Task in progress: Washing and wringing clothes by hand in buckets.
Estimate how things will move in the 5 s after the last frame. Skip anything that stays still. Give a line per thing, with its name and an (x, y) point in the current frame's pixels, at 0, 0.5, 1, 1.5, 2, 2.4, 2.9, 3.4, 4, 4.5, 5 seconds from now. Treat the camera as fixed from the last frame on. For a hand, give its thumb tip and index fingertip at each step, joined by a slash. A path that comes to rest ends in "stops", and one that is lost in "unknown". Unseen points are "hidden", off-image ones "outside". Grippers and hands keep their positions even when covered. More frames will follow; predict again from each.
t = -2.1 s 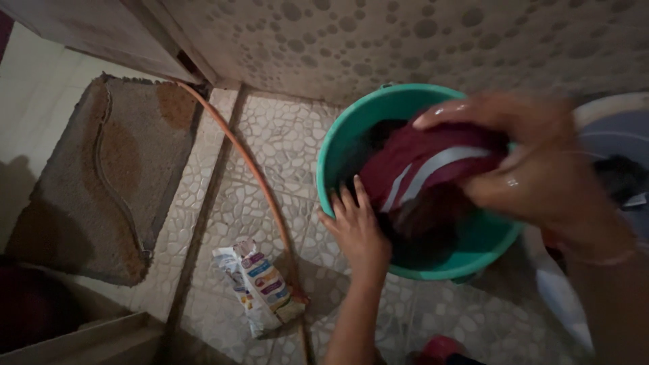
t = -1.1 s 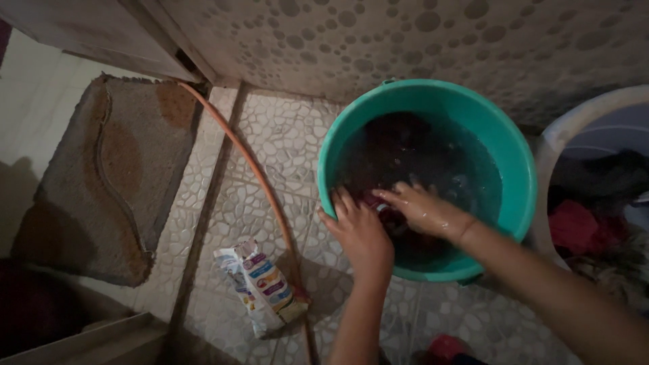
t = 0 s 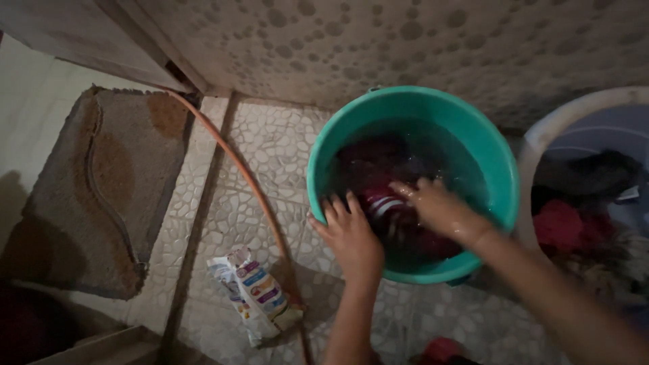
maroon garment with white stripes: (396, 211) (395, 211) (415, 186) (406, 196) (392, 189) (414, 183) (441, 156) (412, 180) (389, 191) (409, 184) (378, 193)
left hand: (365, 217)/(346, 192) (367, 218)/(352, 188) (433, 200)/(394, 151) (402, 209)/(401, 175) (394, 200)/(389, 174) (408, 181)/(397, 151) (460, 130)/(411, 72) (407, 186)/(404, 141) (400, 200)/(400, 176) (413, 191)/(406, 149) (406, 189)/(397, 179)
right hand: (424, 216)/(393, 185) (394, 207)/(384, 191) (415, 206)/(422, 154) (444, 214)/(454, 199) (449, 215)/(456, 208) (450, 217)/(456, 208) (449, 213)/(452, 198) (450, 217)/(455, 192) (453, 216)/(450, 194) (455, 219)/(454, 195) (456, 222)/(453, 197)

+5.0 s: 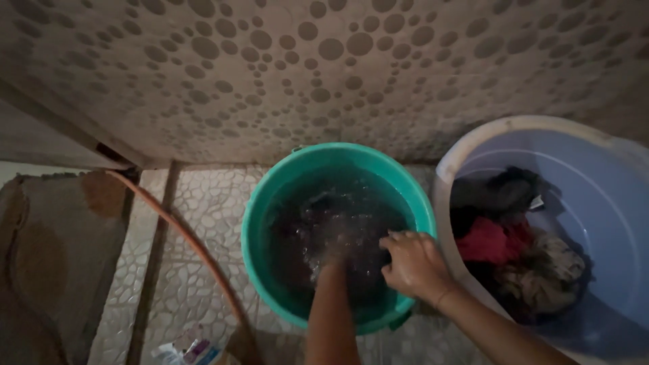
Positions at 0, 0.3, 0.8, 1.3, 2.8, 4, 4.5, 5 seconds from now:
maroon garment with white stripes: (330, 243) (334, 244) (330, 223) (329, 236) (370, 264) (362, 270) (368, 265) (375, 267)
left hand: (354, 235)/(345, 226) (357, 241)/(347, 217) (337, 228)/(313, 205) (338, 236)/(298, 216) (386, 286)/(368, 249) (397, 263)/(379, 261) (408, 275)/(357, 236) (384, 288)/(375, 245)
right hand: (389, 269)/(384, 245) (391, 269)/(389, 249) (391, 258)/(395, 248) (384, 246)/(378, 235) (375, 236)/(371, 218) (381, 221)/(397, 238) (391, 197)/(399, 228) (382, 263)/(355, 207)

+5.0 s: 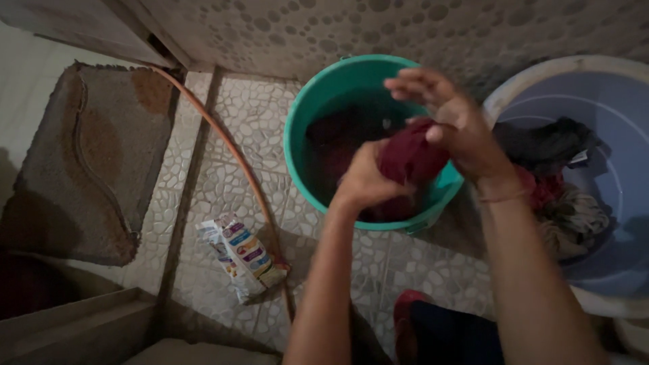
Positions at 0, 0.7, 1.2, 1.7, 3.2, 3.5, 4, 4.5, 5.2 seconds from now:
maroon garment with white stripes: (406, 167) (393, 174) (391, 170) (414, 167) (402, 171) (426, 154) (438, 170) (424, 172) (424, 164)
left hand: (411, 187)/(409, 147) (436, 171)/(416, 161) (431, 159)/(409, 145) (440, 190)/(429, 164) (448, 166)/(419, 144) (469, 173)/(436, 128) (451, 207)/(449, 175) (455, 199)/(439, 183) (462, 169)/(434, 139)
right hand: (430, 126)/(408, 80) (408, 117)/(423, 137) (421, 103)/(426, 124) (474, 85)/(419, 100) (434, 94)/(425, 124) (488, 70)/(474, 112) (522, 118)/(430, 80) (430, 128)/(433, 137) (435, 102)/(434, 118)

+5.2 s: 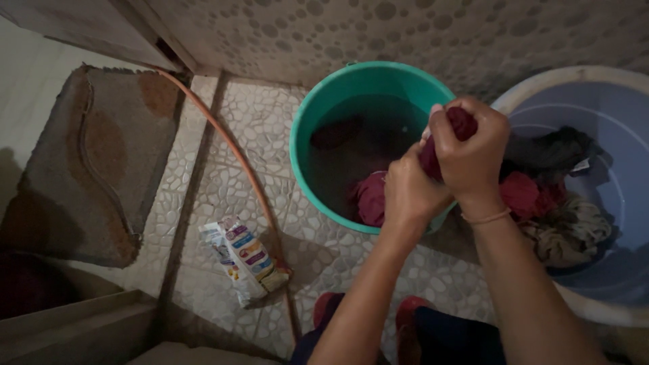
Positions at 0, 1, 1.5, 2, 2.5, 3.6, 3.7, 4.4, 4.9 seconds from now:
maroon garment with white stripes: (426, 167) (442, 159) (429, 157) (431, 156) (462, 133) (431, 147) (429, 148) (462, 129) (454, 141)
left hand: (463, 174)/(435, 143) (446, 208)/(449, 178) (463, 179)/(425, 139) (462, 167)/(417, 145) (464, 181)/(432, 128) (460, 188)/(429, 153) (458, 177)/(419, 149) (460, 182)/(427, 130) (446, 212)/(446, 181)
right hand: (437, 107)/(436, 123) (472, 171)/(417, 100) (415, 121)/(425, 108) (423, 108)/(439, 97) (498, 65)/(495, 68) (411, 125)/(419, 116) (411, 120)/(425, 106) (472, 77)/(477, 79) (453, 161)/(413, 114)

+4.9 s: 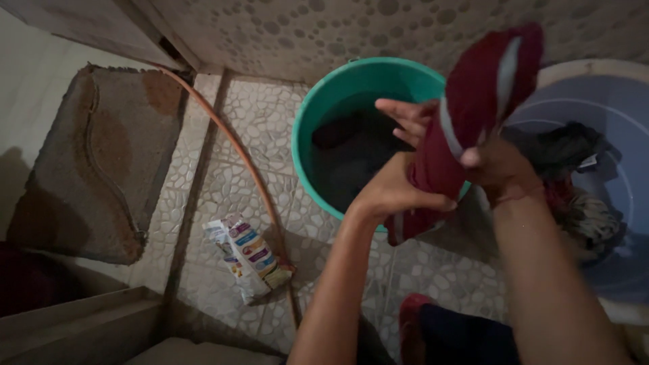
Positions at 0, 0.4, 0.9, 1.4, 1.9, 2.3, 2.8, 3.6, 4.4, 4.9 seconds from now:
maroon garment with white stripes: (456, 137) (438, 145) (438, 133) (456, 122) (456, 126) (447, 124) (460, 115) (453, 117) (444, 114) (469, 102)
left hand: (448, 209)/(448, 177) (466, 192)/(422, 151) (464, 167)/(408, 123) (450, 176)/(414, 136) (460, 196)/(432, 151) (463, 178)/(413, 146) (464, 183)/(423, 128) (451, 202)/(436, 158) (444, 162)/(419, 139) (459, 181)/(414, 135)
right hand: (454, 156)/(414, 109) (416, 129)/(424, 108) (419, 111)/(427, 100) (470, 76)/(466, 78) (430, 139)/(426, 111) (414, 113)/(424, 104) (433, 93)/(441, 94) (419, 159)/(408, 126) (412, 114)/(422, 108) (438, 94)/(443, 93)

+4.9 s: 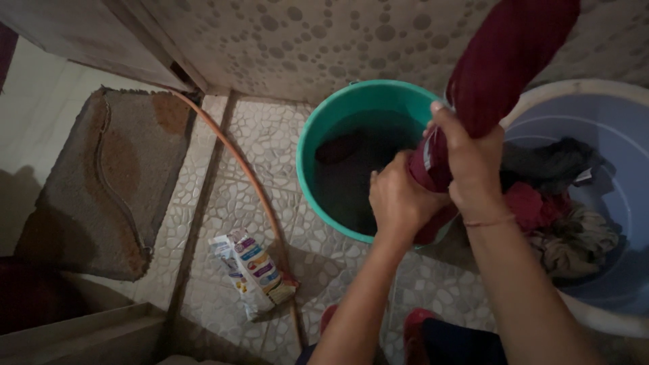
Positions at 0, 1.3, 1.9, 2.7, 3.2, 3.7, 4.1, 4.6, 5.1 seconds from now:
maroon garment with white stripes: (467, 117) (442, 111) (375, 120) (371, 157) (380, 152) (401, 165) (410, 144) (400, 130) (404, 151)
left hand: (459, 191)/(415, 148) (446, 179)/(420, 158) (435, 159)/(413, 136) (418, 150)/(405, 140) (410, 219)/(400, 220) (415, 218)/(392, 121) (412, 170)/(382, 122) (414, 144)/(374, 120) (419, 138)/(402, 117)
right hand: (436, 109)/(441, 108) (409, 132)/(420, 126) (415, 167)/(421, 117) (423, 181)/(422, 129) (436, 173)/(434, 120) (436, 190)/(414, 133) (448, 169)/(461, 87) (468, 139)/(464, 124) (411, 170)/(422, 130)

